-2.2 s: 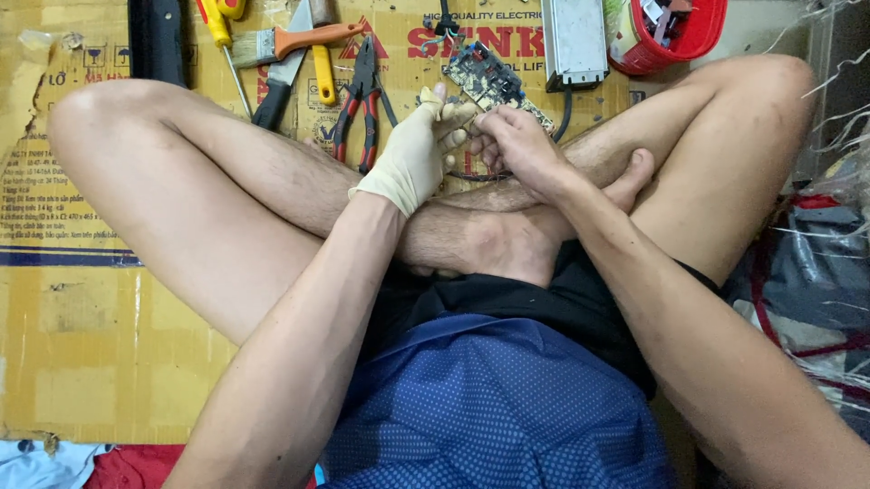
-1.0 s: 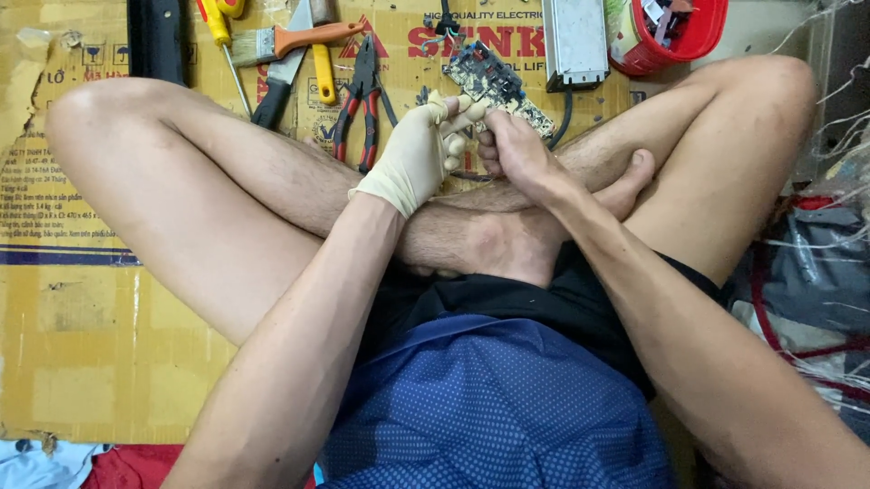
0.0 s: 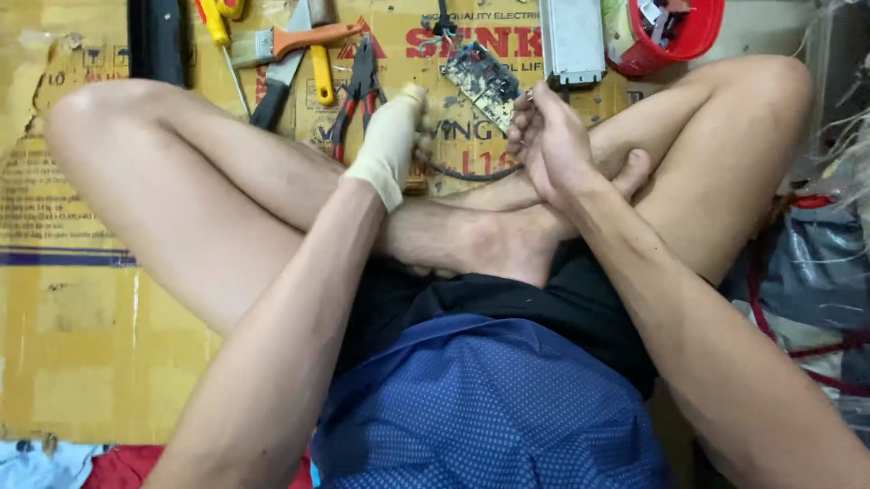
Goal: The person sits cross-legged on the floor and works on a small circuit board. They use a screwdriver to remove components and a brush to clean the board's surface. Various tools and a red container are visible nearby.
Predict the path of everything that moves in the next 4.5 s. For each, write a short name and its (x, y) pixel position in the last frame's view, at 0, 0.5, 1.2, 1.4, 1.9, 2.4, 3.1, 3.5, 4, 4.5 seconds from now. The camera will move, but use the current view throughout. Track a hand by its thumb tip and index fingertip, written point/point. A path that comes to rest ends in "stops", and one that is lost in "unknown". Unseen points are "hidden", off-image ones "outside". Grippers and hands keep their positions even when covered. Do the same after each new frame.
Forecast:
small copper wire coil: (525, 98) (495, 146) (482, 123) (477, 116) (487, 136) (468, 113) (475, 123) (507, 110) (456, 103) (507, 94)
left hand: (417, 90)/(426, 111) (496, 148)/(474, 159) (421, 90)/(451, 79) (463, 118)/(473, 104) (487, 138)/(484, 159) (456, 92)/(468, 116) (462, 104)/(451, 138) (378, 93)/(376, 123) (355, 45)/(372, 66) (512, 112)/(501, 118)
right hand: (541, 83)/(521, 102) (505, 102)/(491, 113) (488, 125)/(489, 126) (487, 120)/(486, 117) (491, 111)/(497, 118) (477, 110)/(481, 137) (492, 114)/(492, 142) (519, 98)/(510, 119) (460, 97)/(437, 93) (513, 84)/(499, 88)

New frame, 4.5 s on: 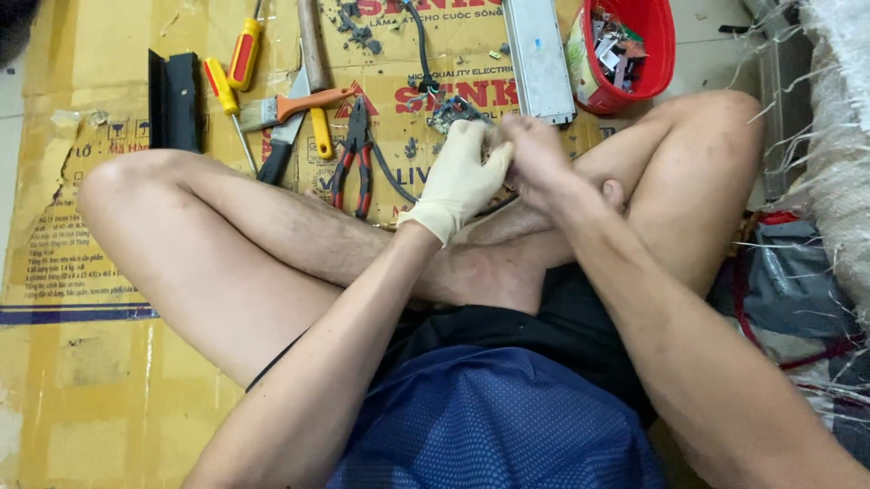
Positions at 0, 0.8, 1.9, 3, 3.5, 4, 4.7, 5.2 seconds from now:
small circuit board: (459, 117) (459, 117) (459, 117) (435, 135) (436, 131) (440, 127) (449, 130) (449, 130)
small copper wire coil: (500, 133) (621, 26) hidden hidden hidden hidden hidden hidden
left hand: (504, 149)/(495, 155) (440, 168)/(444, 185) (451, 181)/(434, 178) (390, 192)/(381, 181) (336, 134)/(323, 132) (349, 154)/(331, 163) (402, 192)/(370, 191) (420, 231)/(403, 222)
right hand: (506, 124)/(494, 128) (639, 15)/(623, 23) (549, 99)/(546, 95) (468, 139)/(463, 130) (468, 131)/(466, 137) (468, 134)/(465, 122) (469, 162)/(473, 152) (485, 152)/(486, 134)

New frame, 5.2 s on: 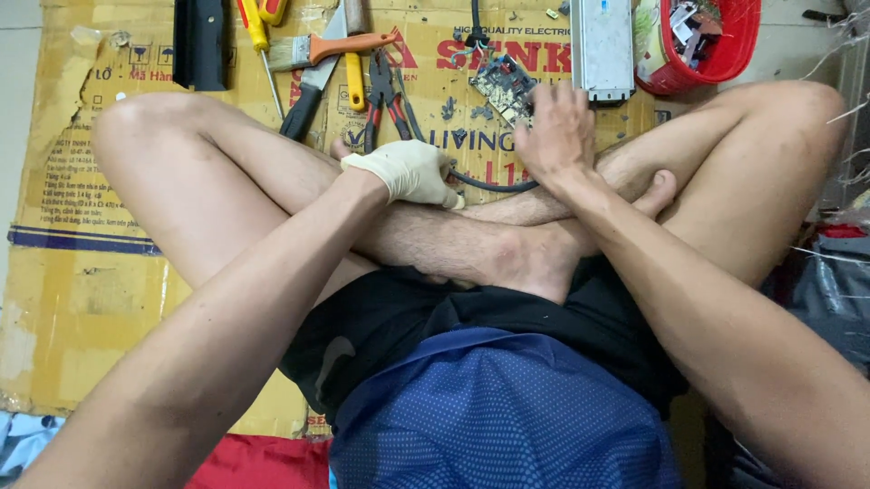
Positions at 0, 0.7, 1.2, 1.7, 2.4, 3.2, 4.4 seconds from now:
small circuit board: (508, 92) (503, 124) (499, 114) (490, 120) (488, 121) (486, 114) (500, 100)
small screwdriver with clear amber handle: (449, 202) (451, 122) (453, 91) (471, 148) (469, 138) (487, 128) hidden
left hand: (455, 202)/(436, 190) (467, 106)/(443, 120) (452, 117)/(438, 112) (472, 153)/(466, 148) (454, 155)/(472, 136) (492, 136)/(490, 125) (499, 126)/(501, 133)
right hand: (531, 122)/(534, 101) (516, 124)/(524, 109) (498, 145)/(526, 116) (494, 150)/(521, 116) (494, 152)/(518, 119) (508, 146)/(524, 116) (529, 150)/(536, 118)

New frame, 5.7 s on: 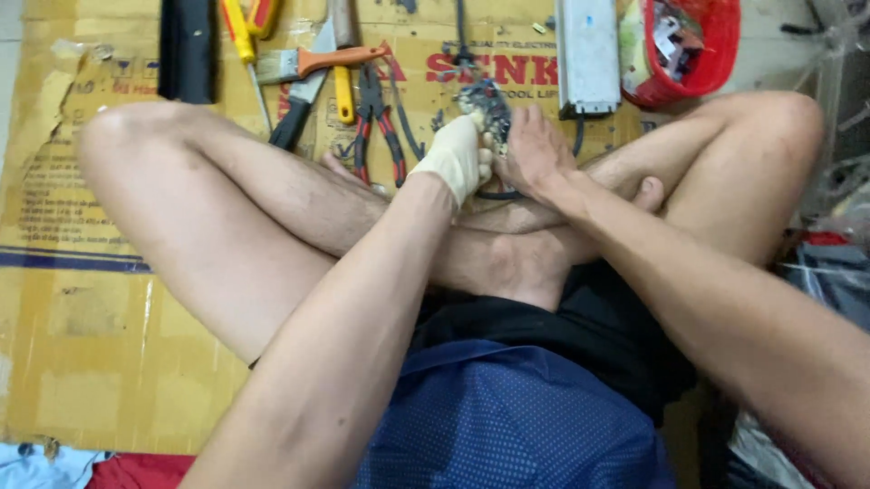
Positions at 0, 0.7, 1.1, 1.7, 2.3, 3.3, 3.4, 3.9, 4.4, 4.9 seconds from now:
small circuit board: (489, 114) (491, 138) (489, 141) (494, 137) (490, 128) (496, 140) (498, 138) (491, 131) stops
small screwdriver with clear amber handle: (480, 133) (454, 141) (460, 144) (473, 138) (456, 130) hidden hidden (469, 121) (480, 125) (432, 101)
left hand: (477, 121)/(487, 131) (444, 155)/(451, 146) (444, 158)/(457, 143) (451, 152)/(463, 143) (455, 135)/(458, 133) (469, 97)/(457, 105) (475, 115)/(468, 120) (459, 142)/(464, 139) (459, 159)/(469, 132) (430, 132)/(441, 117)
right hand: (500, 154)/(520, 122) (497, 150)/(495, 105) (496, 154)/(494, 113) (501, 151)/(499, 104) (495, 145)/(498, 99) (504, 151)/(506, 105) (503, 151)/(504, 104) (495, 152)/(502, 108) (495, 151)/(506, 110) (492, 134)/(506, 106)

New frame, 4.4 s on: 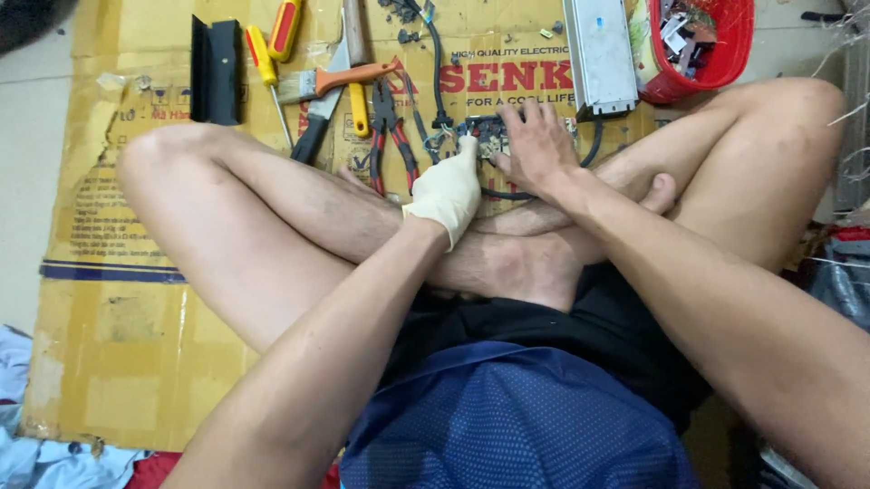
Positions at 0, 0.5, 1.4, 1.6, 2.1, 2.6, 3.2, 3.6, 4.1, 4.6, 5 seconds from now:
small circuit board: (492, 139) (485, 140) (513, 147) (517, 140) (517, 142) (498, 155) (497, 163) (500, 159) (512, 155) (470, 116) (479, 138)
small screwdriver with clear amber handle: (470, 136) (425, 115) (413, 142) (412, 133) (406, 142) stops
yellow and red screwdriver: (268, 76) (268, 76) (268, 76) (268, 76) (268, 76) (268, 76) (268, 76) (268, 76) (268, 76) (242, 81) (271, 91)
left hand: (460, 168)/(468, 140) (428, 144)/(439, 129) (414, 137)/(411, 146) (417, 140)/(412, 149) (433, 134)/(425, 128) (461, 179)/(466, 152) (456, 176)/(462, 136) (459, 174)/(464, 141) (406, 115)/(412, 114) (280, 72)/(273, 67) (272, 90)/(268, 86)
right hand: (496, 156)/(505, 116) (492, 140)/(503, 112) (483, 125)/(478, 120) (480, 122)/(483, 129) (478, 120)/(474, 125) (484, 112)/(473, 118) (501, 115)/(491, 105) (493, 116)/(494, 113) (692, 8)/outside (474, 142)/(488, 92) (483, 126)/(490, 118)

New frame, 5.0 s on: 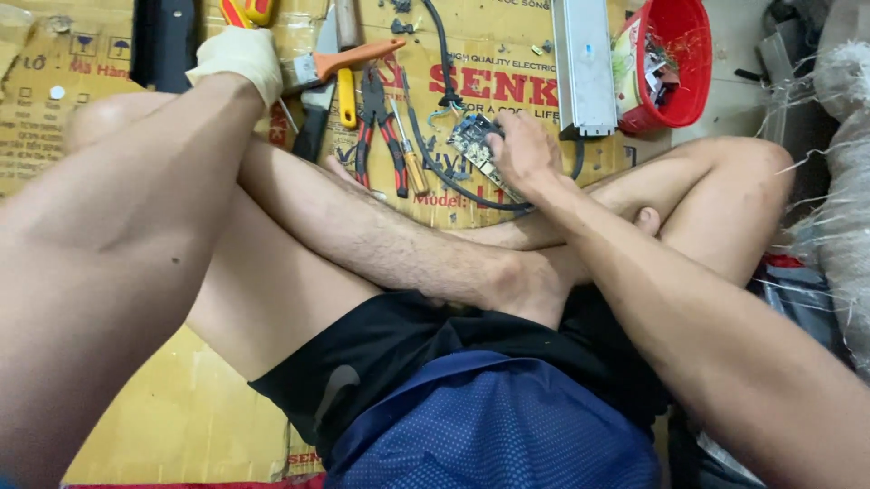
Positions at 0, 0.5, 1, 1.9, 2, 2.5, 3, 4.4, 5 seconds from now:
small circuit board: (485, 149) (501, 146) (502, 145) (506, 147) (505, 148) (504, 146) (503, 146) (505, 142) (508, 137)
yellow and red screwdriver: (261, 68) (285, 9) (481, 179) (475, 172) (474, 172) (474, 173) (475, 173) (472, 167) (464, 161)
left hand: (263, 67)/(257, 61) (328, 59)/(322, 66) (485, 208)/(479, 183) (481, 183)/(469, 155) (481, 182)/(470, 156) (481, 184)/(469, 159) (481, 183)/(469, 160) (480, 173)/(467, 181) (463, 179)/(455, 164)
right hand: (489, 137)/(495, 129) (511, 131)/(511, 130) (510, 130)/(504, 124) (512, 127)/(502, 117) (512, 127)/(502, 117) (511, 127)/(501, 118) (509, 127)/(500, 120) (518, 124)/(503, 115) (521, 125)/(506, 113)

